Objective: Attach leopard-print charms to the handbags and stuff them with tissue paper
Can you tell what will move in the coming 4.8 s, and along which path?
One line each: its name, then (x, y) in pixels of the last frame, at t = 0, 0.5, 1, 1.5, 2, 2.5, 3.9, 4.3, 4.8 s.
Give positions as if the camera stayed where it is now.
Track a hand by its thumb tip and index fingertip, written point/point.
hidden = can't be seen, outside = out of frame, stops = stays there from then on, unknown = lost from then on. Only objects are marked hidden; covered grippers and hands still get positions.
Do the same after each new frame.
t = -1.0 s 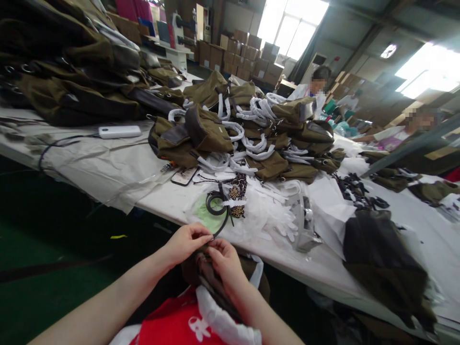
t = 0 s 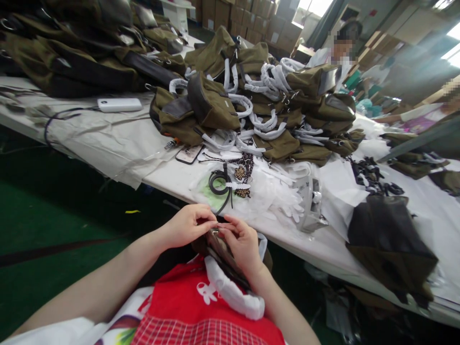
olive handbag with white-wrapped handles: (226, 261) (226, 260) (229, 260) (233, 259) (233, 259) (223, 270) (229, 254) (225, 250) (222, 248)
coiled dark shoulder strap: (219, 183) (219, 183) (219, 183) (219, 183) (216, 181) (226, 236) hidden hidden hidden
left hand: (218, 224)/(215, 230) (219, 226)/(215, 233) (219, 226)/(214, 234) (209, 221)/(213, 214) (198, 213)/(202, 210) (205, 266)/(211, 251) (239, 224)/(231, 225) (232, 220)/(229, 215) (208, 217)/(219, 216)
right hand: (222, 230)/(223, 219) (220, 230)/(219, 229) (220, 229)/(218, 230) (225, 212)/(220, 203) (229, 188)/(223, 186) (241, 257)/(238, 244) (240, 246)/(237, 238) (237, 241)/(239, 234) (247, 281)/(239, 266)

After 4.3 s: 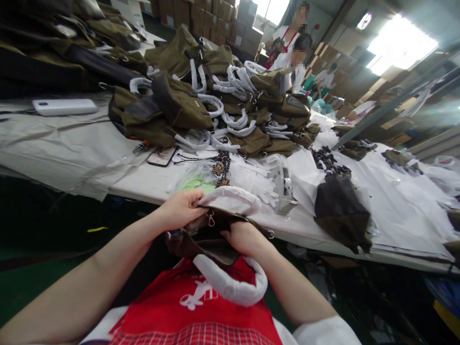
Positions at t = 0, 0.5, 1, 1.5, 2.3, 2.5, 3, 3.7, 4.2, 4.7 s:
olive handbag with white-wrapped handles: (210, 240) (206, 237) (212, 232) (212, 222) (215, 225) stops
leopard-print charm: (223, 182) (223, 182) (223, 182) (223, 182) (223, 182) (223, 182) (218, 197) (209, 229) (204, 227) (223, 213)
left hand: (214, 211)/(211, 208) (190, 213)/(201, 210) (197, 201)/(194, 201) (175, 194)/(164, 187) (183, 215)/(175, 205) (185, 212)/(177, 205) (163, 201)/(153, 193) (215, 222)/(215, 222) (210, 216)/(212, 218) (216, 228)/(226, 215)
right hand: (222, 232)/(223, 225) (234, 263)/(225, 252) (234, 243)/(235, 238) (256, 217)/(252, 212) (224, 167)/(222, 169) (225, 170)/(221, 169) (244, 156)/(239, 146) (222, 222)/(221, 209) (225, 227)/(216, 221) (226, 216)/(224, 225)

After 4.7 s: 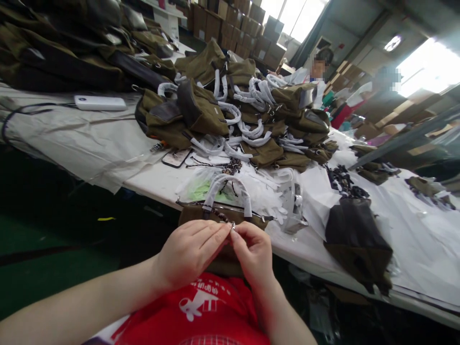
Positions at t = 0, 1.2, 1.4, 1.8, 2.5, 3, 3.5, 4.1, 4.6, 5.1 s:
leopard-print charm: (229, 227) (242, 241) (241, 237) (238, 233) hidden hidden (238, 233) (240, 237) (242, 233) (242, 233)
left hand: (220, 244)/(233, 231) (245, 217)/(244, 218) (252, 218)/(246, 217) (256, 212)/(251, 210) (253, 219)/(244, 227) (250, 221)/(241, 227) (248, 214)/(242, 218) (244, 227)/(241, 225) (234, 226)/(236, 222) (249, 231)/(251, 210)
right hand: (232, 232)/(228, 241) (255, 237)/(249, 245) (258, 233)/(252, 241) (256, 228)/(250, 236) (248, 227)/(244, 231) (253, 224)/(246, 234) (249, 224)/(245, 229) (249, 230)/(248, 224) (282, 226)/(278, 225) (274, 227)/(271, 225)

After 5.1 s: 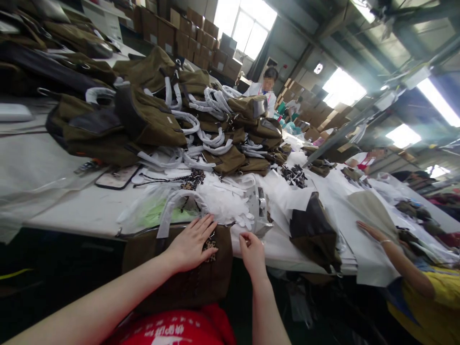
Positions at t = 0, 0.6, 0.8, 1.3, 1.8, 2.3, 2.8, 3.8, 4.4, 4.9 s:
leopard-print charm: (211, 249) (211, 249) (211, 249) (211, 249) (211, 249) (211, 249) (201, 256) (197, 249) stops
left hand: (216, 249)/(217, 224) (211, 253)/(214, 228) (211, 251)/(213, 227) (226, 267)/(236, 238) (181, 285)/(179, 300) (194, 278)/(188, 296) (210, 243)/(206, 249) (206, 249)/(205, 248) stops
right hand: (242, 237)/(240, 235) (242, 235)/(240, 234) (255, 234)/(253, 234) (273, 252)/(273, 250) (242, 261)/(241, 258) (201, 278)/(197, 281) (210, 254)/(208, 260) (218, 247)/(214, 250) stops

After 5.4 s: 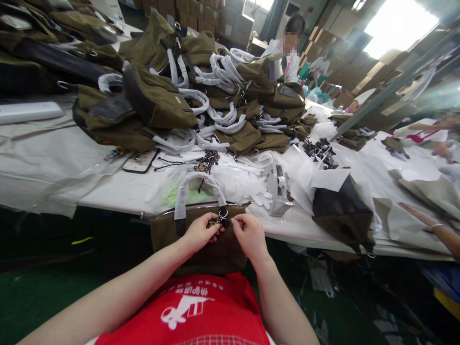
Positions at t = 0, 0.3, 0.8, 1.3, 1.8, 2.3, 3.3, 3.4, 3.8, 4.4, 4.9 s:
leopard-print charm: (216, 225) (216, 225) (215, 225) (217, 229) (224, 228) (219, 226) (215, 228) (220, 225) (225, 226) (229, 226) (229, 226)
left hand: (223, 226)/(222, 222) (224, 226)/(222, 222) (223, 224)/(221, 220) (224, 215)/(221, 221) (226, 221)/(222, 221) (216, 212)/(216, 217) (218, 218)/(218, 218) (222, 217)/(220, 218) (221, 215)/(219, 207) (222, 215)/(220, 209) (225, 215)/(224, 210)
right hand: (235, 220)/(233, 224) (233, 220)/(231, 223) (235, 222)/(232, 224) (232, 219)/(228, 221) (230, 218)/(226, 221) (226, 215)/(224, 216) (227, 217)/(224, 218) (228, 218)/(223, 218) (224, 211)/(224, 215) (225, 213)/(227, 218) (228, 207)/(227, 211)

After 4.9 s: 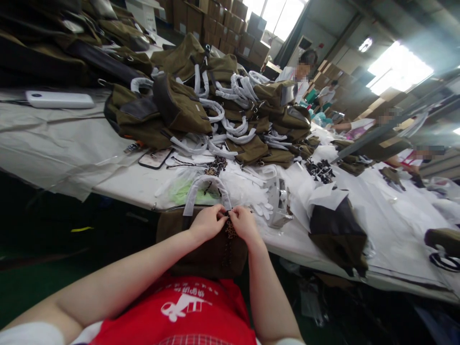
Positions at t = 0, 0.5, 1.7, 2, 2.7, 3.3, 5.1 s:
leopard-print charm: (230, 230) (231, 227) (231, 233) (229, 234) (219, 230) (223, 234) hidden
white tissue paper sheet: (328, 197) (328, 197) (328, 197) (328, 197) (328, 197) (328, 197) (227, 231)
left hand: (228, 219)/(228, 214) (228, 204)/(227, 209) (232, 229)/(229, 235) (227, 232)/(223, 238) (226, 225)/(224, 229) (229, 222)/(224, 226) unknown
right hand: (232, 212)/(230, 216) (238, 222)/(239, 225) (230, 232)/(227, 234) (227, 234)/(224, 236) (221, 231)/(225, 232) (227, 226)/(227, 233) (244, 251)/(235, 249)

